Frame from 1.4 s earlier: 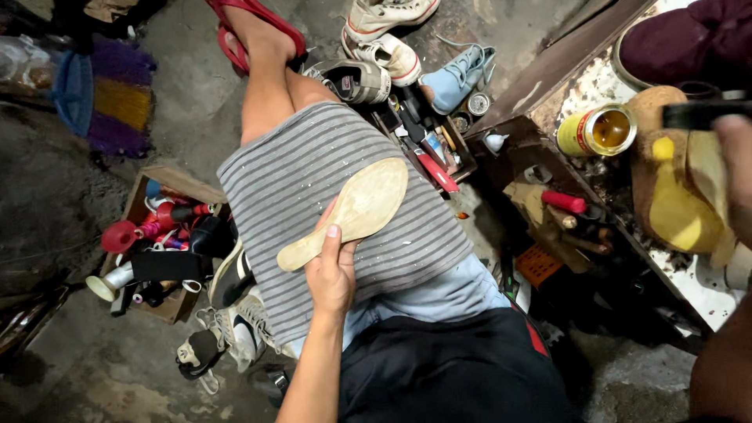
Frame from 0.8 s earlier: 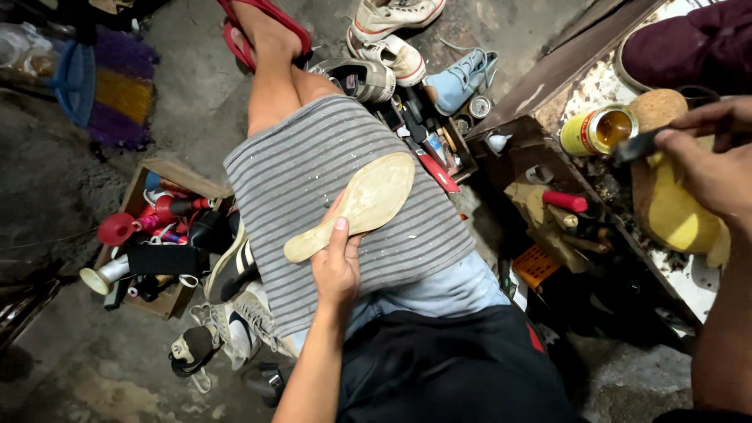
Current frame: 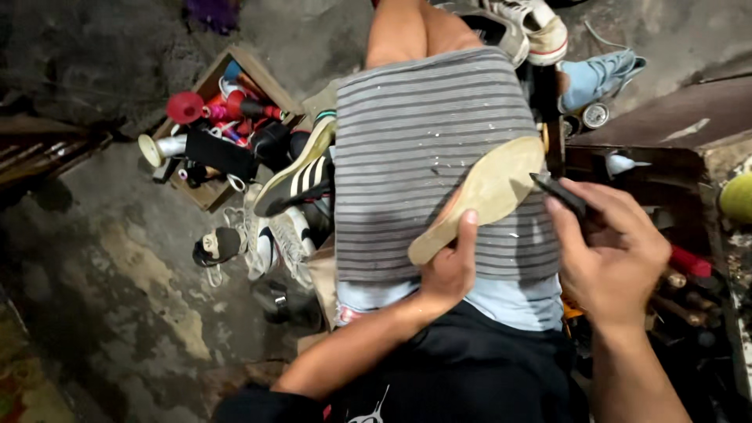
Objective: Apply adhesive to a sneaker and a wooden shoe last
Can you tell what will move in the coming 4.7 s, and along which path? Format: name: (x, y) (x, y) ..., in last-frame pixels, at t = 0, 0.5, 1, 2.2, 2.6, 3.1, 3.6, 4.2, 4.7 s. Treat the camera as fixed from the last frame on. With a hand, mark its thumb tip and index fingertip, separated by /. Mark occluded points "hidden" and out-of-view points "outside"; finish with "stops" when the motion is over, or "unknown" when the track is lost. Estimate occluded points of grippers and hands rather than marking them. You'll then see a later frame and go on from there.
black glue brush: (559, 193) (505, 179) (496, 172) (537, 178) (521, 173) (554, 175) outside outside outside
right hand: (554, 199)/(566, 179) (514, 192)/(513, 169) (504, 184)/(505, 161) (538, 173)/(540, 161) (524, 195)/(520, 170) (554, 181)/(555, 166) outside outside outside

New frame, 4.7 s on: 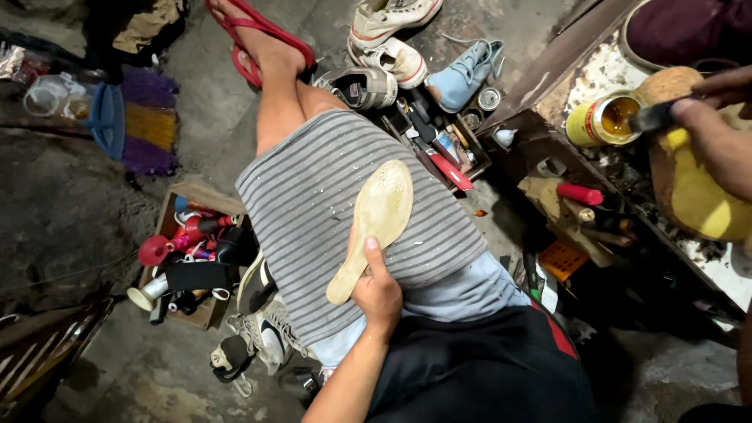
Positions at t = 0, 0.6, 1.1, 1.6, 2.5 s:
black glue brush: (660, 114) (481, 158) (382, 182) (374, 193) (388, 180)
left hand: (368, 242)/(356, 224) (367, 231)/(365, 212) (363, 234)/(362, 209) (371, 235)/(363, 212) (378, 243)/(355, 211)
right hand: (687, 104)/(696, 88) (499, 157)/(491, 140) (377, 187)/(377, 170) (368, 199)/(372, 190) (385, 181)/(389, 169)

